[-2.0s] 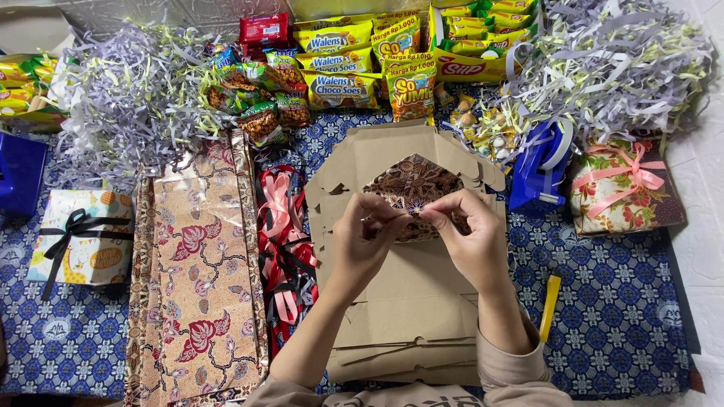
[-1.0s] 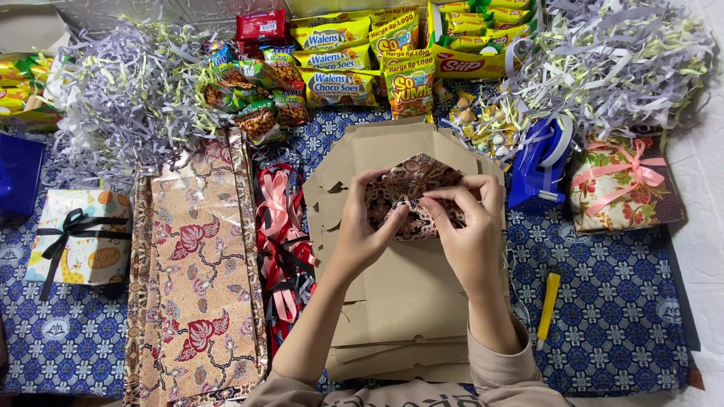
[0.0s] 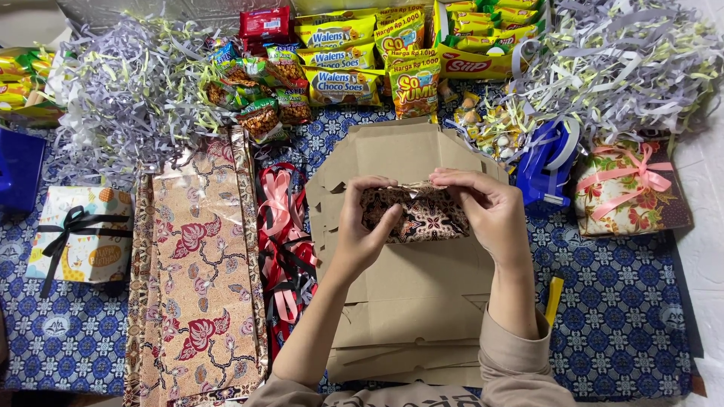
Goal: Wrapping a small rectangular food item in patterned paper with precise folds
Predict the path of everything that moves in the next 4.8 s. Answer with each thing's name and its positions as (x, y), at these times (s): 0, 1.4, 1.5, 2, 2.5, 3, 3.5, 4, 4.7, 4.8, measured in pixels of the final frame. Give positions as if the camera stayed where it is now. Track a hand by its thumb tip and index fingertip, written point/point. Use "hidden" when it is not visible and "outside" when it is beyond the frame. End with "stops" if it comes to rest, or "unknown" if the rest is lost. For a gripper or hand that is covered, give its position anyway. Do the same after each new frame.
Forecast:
left hand: (400, 206)/(385, 186) (395, 216)/(404, 207) (398, 219)/(406, 213) (398, 217)/(406, 218) (390, 218)/(389, 212) (388, 216)/(386, 204) (382, 225)/(399, 229) (383, 223)/(406, 234) (381, 219)/(405, 224) (387, 226)/(409, 226)
right hand: (449, 190)/(433, 185) (446, 203)/(419, 203) (444, 205)/(418, 207) (439, 230)/(412, 229) (440, 231)/(410, 230) (440, 232)/(406, 234) (470, 225)/(437, 229) (491, 220)/(450, 200) (473, 235)/(416, 241) (474, 235)/(417, 242)

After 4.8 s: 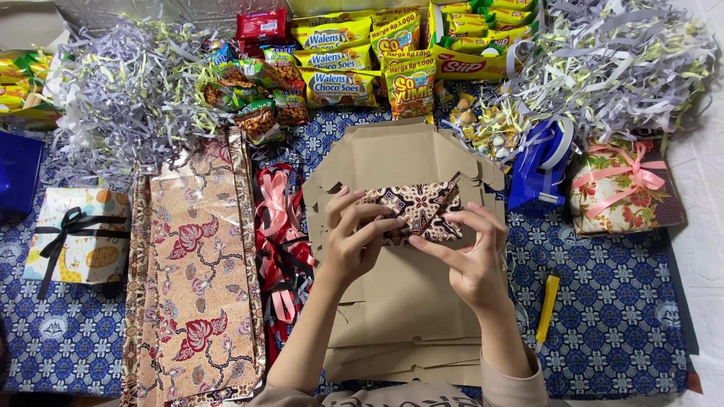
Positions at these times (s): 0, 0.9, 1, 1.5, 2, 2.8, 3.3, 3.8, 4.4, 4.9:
left hand: (382, 224)/(404, 225) (354, 224)/(358, 181) (383, 251)/(364, 191) (392, 250)/(382, 211) (391, 250)/(381, 212) (388, 246)/(381, 211) (386, 225)/(381, 208) (400, 230)/(413, 226) (403, 242)/(409, 235) (406, 242)/(409, 237)
right hand: (468, 233)/(412, 240) (474, 238)/(415, 238) (472, 241)/(416, 239) (464, 209)/(464, 172) (460, 208)/(452, 174) (423, 238)/(423, 211) (402, 248)/(398, 221) (404, 243)/(409, 240) (593, 192)/(592, 178) (550, 186)/(557, 186)

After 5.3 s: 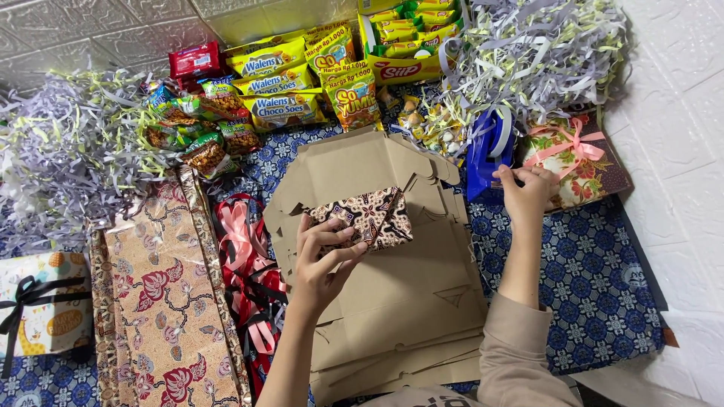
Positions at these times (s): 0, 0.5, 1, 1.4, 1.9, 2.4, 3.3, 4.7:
right hand: (496, 168)/(502, 177) (499, 184)/(502, 195) (498, 195)/(495, 203) (495, 200)/(494, 200) (392, 262)/(392, 262) (364, 254)/(372, 255) (360, 253)/(367, 249) (357, 244)/(371, 240)

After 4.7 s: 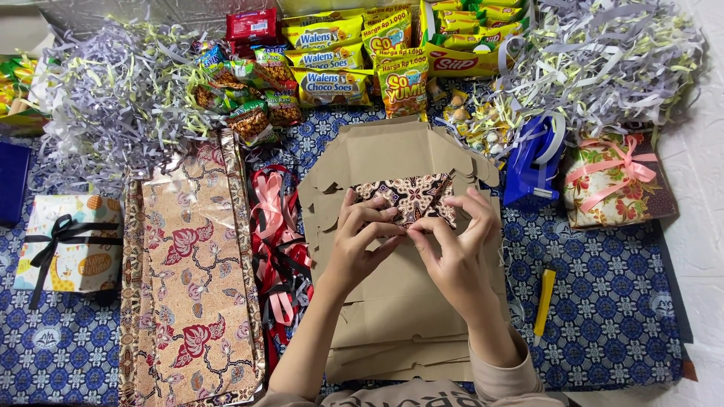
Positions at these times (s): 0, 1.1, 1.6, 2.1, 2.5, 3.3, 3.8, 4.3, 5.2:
left hand: (404, 235)/(403, 229) (405, 236)/(402, 230) (406, 236)/(396, 219) (401, 237)/(393, 218) (401, 234)/(393, 215) (402, 239)/(395, 217) (399, 236)/(395, 213) (399, 236)/(396, 211) (357, 251)/(348, 206)
right hand: (406, 231)/(420, 229) (407, 238)/(440, 209) (410, 239)/(408, 219) (406, 234)/(406, 218) (403, 243)/(408, 217) (413, 244)/(407, 240) (412, 240)/(416, 236) (408, 243)/(413, 236) (460, 254)/(465, 205)

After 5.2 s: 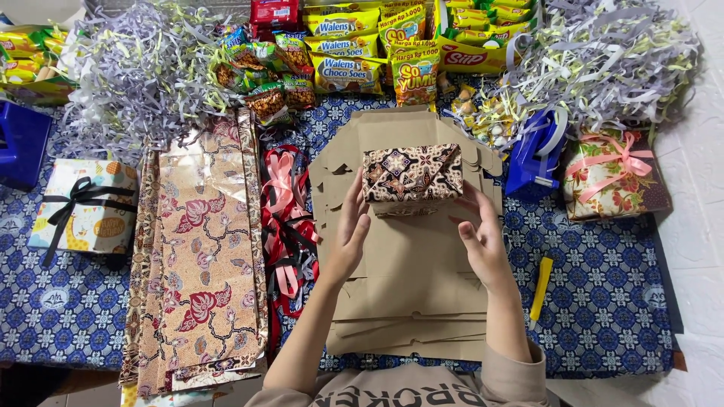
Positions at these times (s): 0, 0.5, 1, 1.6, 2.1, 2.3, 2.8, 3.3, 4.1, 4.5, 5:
small box wrapped in brown batik paper: (412, 177) (426, 199) (408, 242) (455, 181) (378, 195) (404, 198) (413, 193) (414, 212) (410, 217) (410, 213) (410, 223)
left hand: (366, 215)/(359, 175) (367, 227)/(361, 189) (360, 231)/(356, 221) (405, 235)/(400, 204) (393, 242)/(326, 194) (389, 244)/(341, 188) (386, 233)/(370, 155) (384, 237)/(377, 167) (375, 233)/(379, 164) (375, 235)/(379, 167) (388, 233)/(385, 177)
right hand: (463, 223)/(469, 181) (502, 216)/(473, 194) (433, 234)/(451, 208) (432, 210)/(518, 192) (396, 256)/(419, 221) (432, 237)/(456, 209) (484, 224)/(461, 216) (434, 207)/(426, 202) (375, 156)/(371, 166) (428, 175)/(423, 183) (441, 201)/(435, 199)

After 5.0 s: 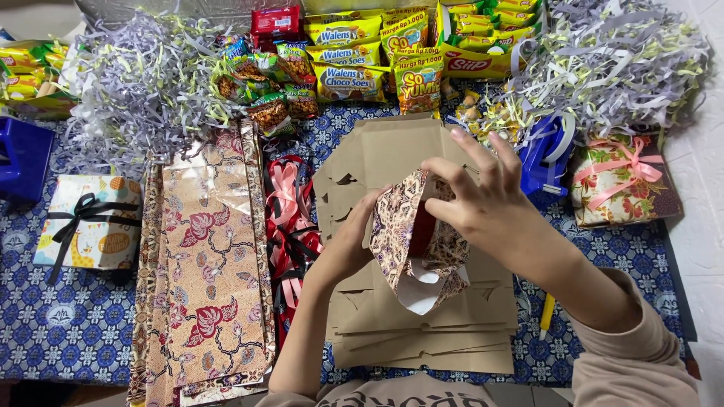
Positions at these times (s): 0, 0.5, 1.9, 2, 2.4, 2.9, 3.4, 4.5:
small box wrapped in brown batik paper: (419, 237) (430, 233) (455, 232) (454, 230) (454, 224) (449, 209) (436, 218) (430, 186)
left hand: (396, 247)/(393, 191) (396, 245)/(393, 187) (415, 238)/(419, 205) (416, 242)/(419, 209) (419, 235)/(405, 198) (420, 239)/(410, 195) (404, 225)/(392, 179) (430, 217)/(422, 226)
right hand: (451, 215)/(445, 214) (504, 192)/(500, 205) (546, 182)/(524, 156) (547, 174)/(527, 151) (554, 191)/(513, 178) (412, 248)/(447, 247) (451, 243)/(458, 222) (475, 208)/(462, 217)

